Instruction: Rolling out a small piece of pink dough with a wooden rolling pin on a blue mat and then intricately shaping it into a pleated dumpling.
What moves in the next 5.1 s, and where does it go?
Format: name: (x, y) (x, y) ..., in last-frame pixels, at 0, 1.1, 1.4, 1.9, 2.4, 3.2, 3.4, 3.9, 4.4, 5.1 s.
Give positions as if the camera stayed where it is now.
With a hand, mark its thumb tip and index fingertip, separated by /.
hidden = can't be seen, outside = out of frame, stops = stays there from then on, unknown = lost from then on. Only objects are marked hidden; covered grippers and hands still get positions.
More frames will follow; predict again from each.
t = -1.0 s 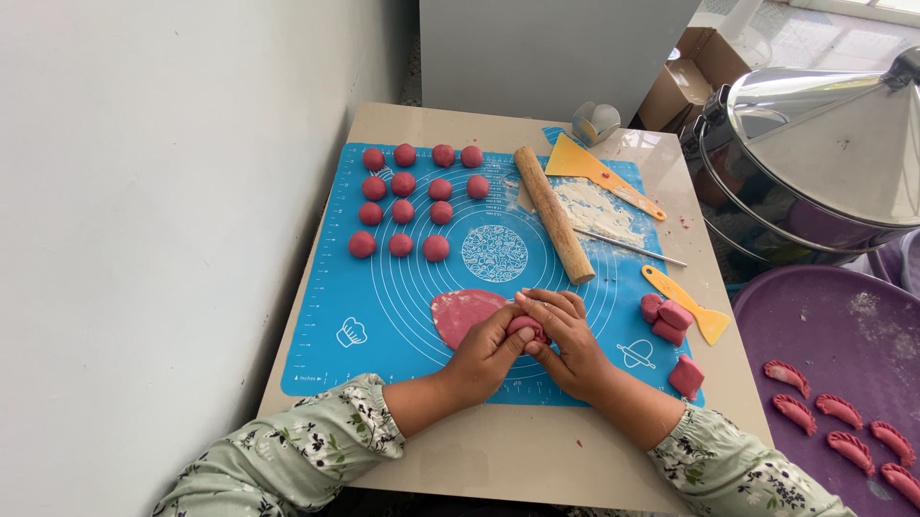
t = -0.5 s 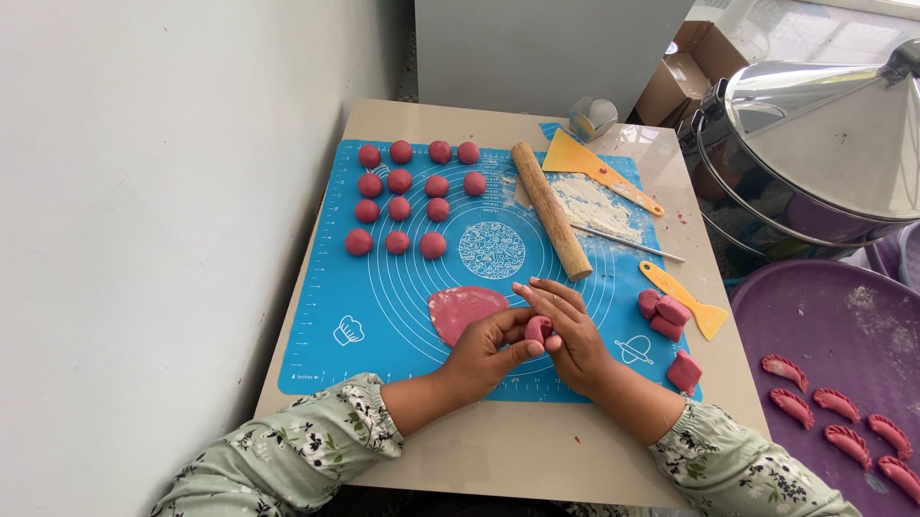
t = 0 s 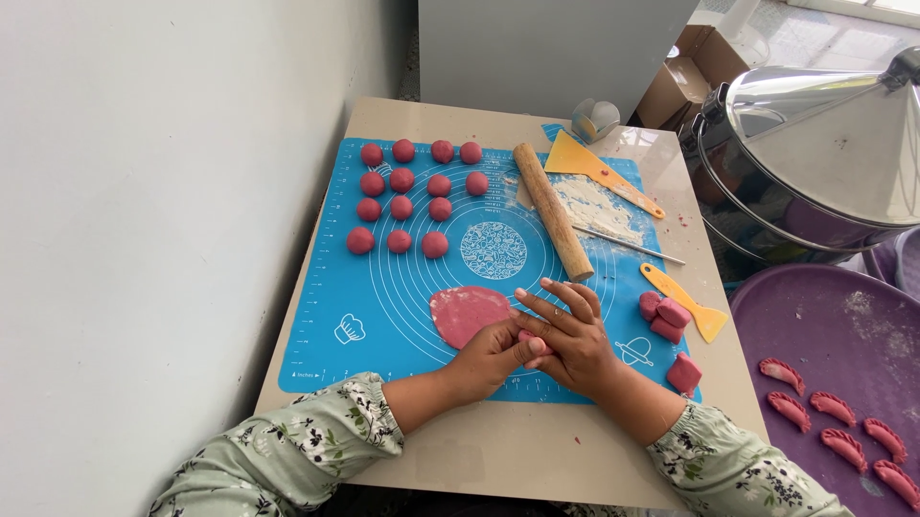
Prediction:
small lump of pink dough: (530, 343) (527, 344) (528, 348) (533, 349) (529, 332) (544, 333) (535, 333) (532, 327) (530, 326) (537, 323)
left hand: (544, 339)/(546, 352) (533, 326)/(544, 344) (550, 346)/(553, 358) (544, 338)/(549, 355) (556, 370)/(539, 316) (546, 351)/(555, 312) (540, 347)/(546, 309) (530, 339)/(544, 302) (513, 342)/(536, 307) (532, 350)/(532, 337)
right hand: (524, 370)/(514, 316) (512, 364)/(516, 318) (520, 377)/(522, 318) (517, 384)/(522, 300) (527, 334)/(510, 324) (540, 332)/(504, 320) (523, 349)/(511, 337) (525, 335)/(520, 339) (519, 342)/(510, 317) (521, 327)/(512, 321)

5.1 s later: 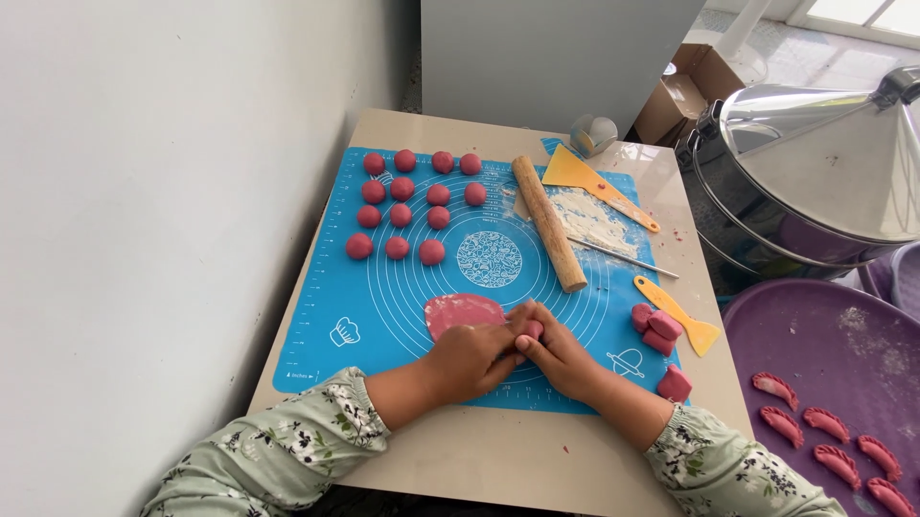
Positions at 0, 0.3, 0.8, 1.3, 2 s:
left hand: (525, 358)/(525, 345) (517, 351)/(535, 308) (517, 336)/(535, 308) (524, 355)/(539, 313) (523, 356)/(538, 322)
right hand: (515, 336)/(507, 329) (525, 338)/(515, 337) (526, 335)/(506, 329) (539, 333)/(520, 352) (514, 352)/(512, 357)

